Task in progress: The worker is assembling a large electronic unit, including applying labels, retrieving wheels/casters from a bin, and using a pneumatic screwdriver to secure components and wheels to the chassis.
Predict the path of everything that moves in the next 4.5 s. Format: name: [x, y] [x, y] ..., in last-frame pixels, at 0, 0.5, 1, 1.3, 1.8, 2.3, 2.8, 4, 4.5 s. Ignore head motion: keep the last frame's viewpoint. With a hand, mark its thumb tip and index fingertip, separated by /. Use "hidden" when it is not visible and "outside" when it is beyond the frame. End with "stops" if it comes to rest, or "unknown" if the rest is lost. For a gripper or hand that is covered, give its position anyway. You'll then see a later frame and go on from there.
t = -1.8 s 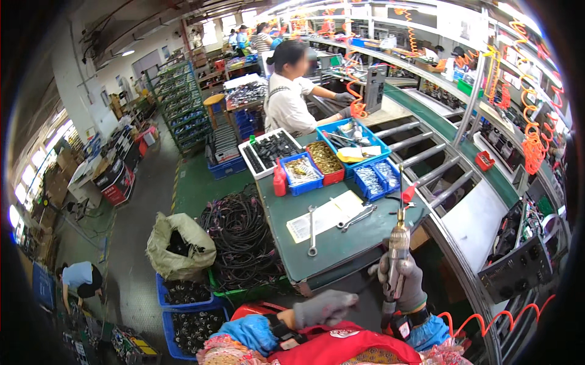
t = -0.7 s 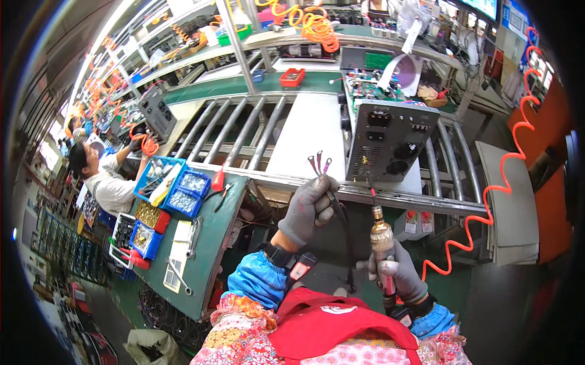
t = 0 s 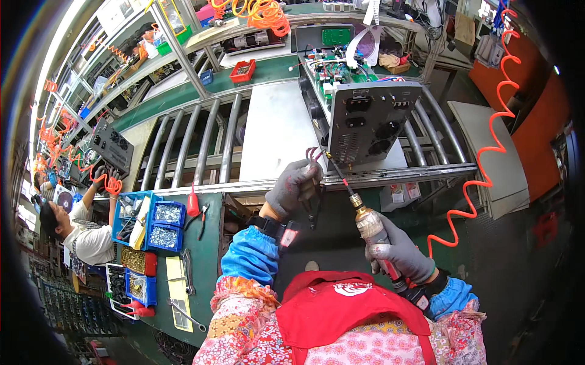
pneumatic screwdriver: [373, 233] [375, 224] [405, 188] [406, 173] [403, 166] [395, 169] [394, 167] [401, 162] [392, 148]
black cable with ring terminals: [314, 203] [324, 194] [363, 167] [372, 157] [372, 158] [368, 164] [368, 162] hidden hidden
left hand: [313, 163]/[315, 179] [324, 156]/[322, 168] [358, 128]/[365, 138] [358, 118]/[364, 130] [362, 116]/[371, 128] [364, 116]/[374, 126] [364, 115]/[373, 123] [349, 163]/[351, 174] [378, 211]/[380, 202]
right hand: [374, 250]/[365, 217] [373, 239]/[368, 211] [407, 193]/[394, 179] [407, 177]/[394, 163] [411, 157]/[397, 170] [399, 162]/[388, 170] [397, 162]/[385, 166] [401, 173]/[385, 158] [392, 171]/[381, 160]

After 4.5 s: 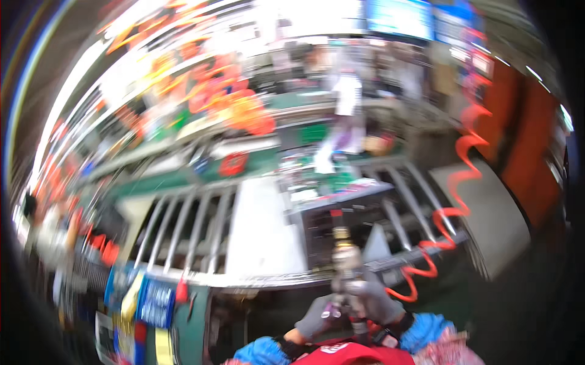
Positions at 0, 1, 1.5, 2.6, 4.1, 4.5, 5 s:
pneumatic screwdriver: [347, 265] [311, 325] [305, 326] [316, 331] [326, 323] [329, 320] [344, 306]
black cable with ring terminals: hidden hidden hidden [312, 284] [322, 276] [324, 276] [327, 271]
left hand: [345, 313]/[347, 305] [245, 314]/[243, 310] [244, 311]/[242, 308] [253, 302]/[257, 300] [270, 287]/[268, 281] [271, 284]/[270, 278] [287, 282]/[292, 277]
right hand: [345, 288]/[338, 275] [318, 334]/[298, 326] [314, 333]/[296, 324] [323, 347]/[310, 325] [332, 337]/[321, 322] [339, 328]/[324, 327] [351, 321]/[338, 303]

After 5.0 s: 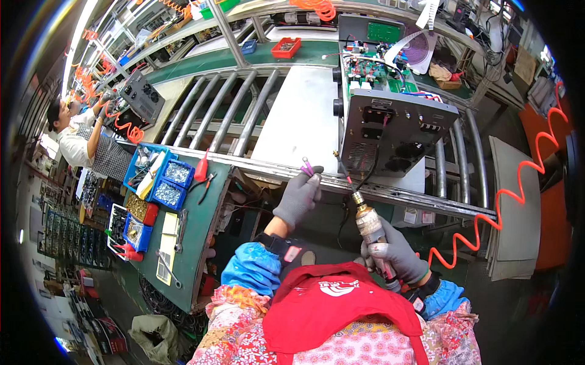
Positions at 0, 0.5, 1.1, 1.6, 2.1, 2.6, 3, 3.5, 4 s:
pneumatic screwdriver: [370, 228] [390, 233] [390, 233] [395, 206] [389, 200] [382, 199] [385, 197] [399, 199] [323, 251]
black cable with ring terminals: [364, 180] [362, 184] [359, 187] [371, 174] [367, 178] [366, 179] [376, 172] hidden hidden
left hand: [318, 178]/[323, 174] [348, 162]/[359, 166] [358, 159]/[362, 149] [377, 128]/[377, 144] [380, 125]/[380, 139] [381, 124]/[380, 140] [382, 124]/[380, 144] [371, 147]/[375, 141] [289, 201]/[295, 205]
right hand: [372, 249]/[363, 222] [390, 257]/[385, 223] [391, 255]/[383, 228] [393, 221]/[388, 198] [395, 202]/[381, 204] [386, 201]/[374, 203] [389, 199]/[379, 199] [402, 211]/[389, 213] [326, 262]/[317, 242]

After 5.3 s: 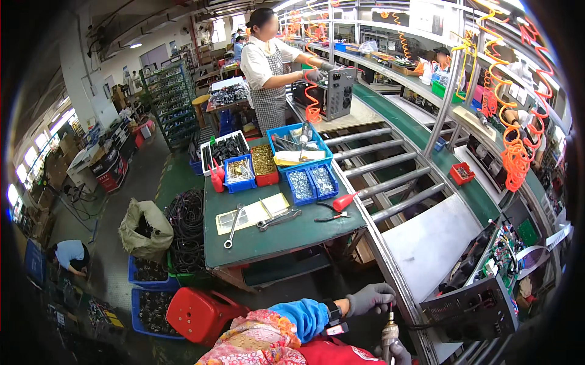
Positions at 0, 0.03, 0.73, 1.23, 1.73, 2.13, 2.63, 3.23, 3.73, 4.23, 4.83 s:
pneumatic screwdriver: [390, 339] [391, 339] [372, 344] [344, 348] [373, 335] [442, 344] outside outside outside [457, 350] [451, 344]
black cable with ring terminals: [419, 327] [419, 327] [419, 327] hidden hidden hidden [439, 321] [446, 323] stops
left hand: [392, 295]/[394, 295] [393, 295]/[395, 295] [386, 281]/[384, 286] [368, 277]/[367, 280] [382, 258]/[391, 257] [447, 287]/[449, 280] [478, 302]/[472, 301] [472, 306]/[473, 306] [477, 306]/[473, 305] [478, 302]/[474, 297] [480, 304]/[476, 296]
right hand: [392, 349]/[386, 340] [393, 348]/[387, 339] [388, 345]/[387, 330] [390, 332]/[387, 320] [395, 336]/[390, 323] [428, 363]/[431, 343] outside outside/[440, 360] outside/[438, 355] [444, 359]/[443, 349] [447, 350]/[441, 345]

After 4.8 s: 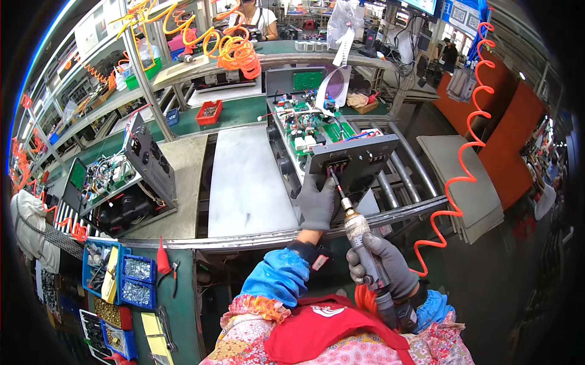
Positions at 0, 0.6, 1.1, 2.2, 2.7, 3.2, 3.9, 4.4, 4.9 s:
pneumatic screwdriver: [360, 239] [361, 236] [362, 236] [467, 189] hidden hidden [466, 192] stops
black cable with ring terminals: [335, 210] [338, 211] [334, 211] [393, 187] stops
large gray electronic unit chassis: [331, 144] [331, 144] [331, 144] [333, 137] [339, 134] [353, 148] [339, 155] [333, 160] [319, 178]
left hand: [334, 176]/[322, 176] [330, 177]/[321, 177] [329, 179]/[322, 179] [308, 171]/[287, 174] [323, 160]/[301, 155] [413, 176]/[387, 162] [275, 147]/[257, 143] [257, 142]/[253, 138] [252, 211]/[237, 202]
right hand: [366, 237]/[355, 241] [367, 235]/[356, 240] [359, 254]/[352, 239] [452, 182]/[455, 179] [376, 151]/[372, 134] [410, 127]/[406, 113] [393, 237]/[391, 234] [367, 234]/[370, 238] [376, 226]/[373, 224]

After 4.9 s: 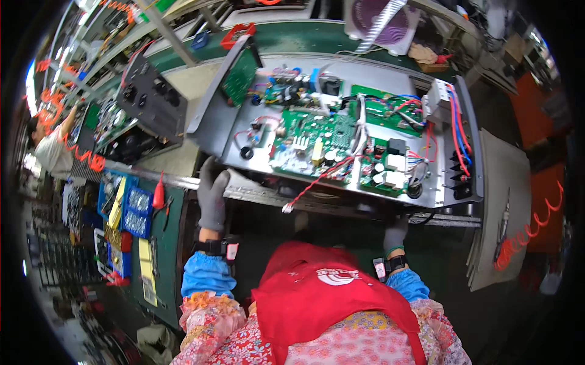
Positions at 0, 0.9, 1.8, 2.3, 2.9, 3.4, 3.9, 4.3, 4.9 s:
large gray electronic unit chassis: [338, 141] [344, 136] [327, 128] [331, 136] [327, 147] [300, 182] [300, 182] hidden hidden
left hand: [229, 175]/[220, 158] [252, 178]/[254, 179] [244, 143]/[238, 147] [248, 129]/[245, 141] [248, 145]/[243, 157] [289, 299]/[286, 299] outside outside outside
right hand: [393, 214]/[391, 209] [381, 222]/[390, 209] [422, 182]/[417, 187] [430, 169]/[420, 178] [424, 164]/[416, 164] [339, 232]/[339, 219] [334, 288]/[326, 278] outside outside

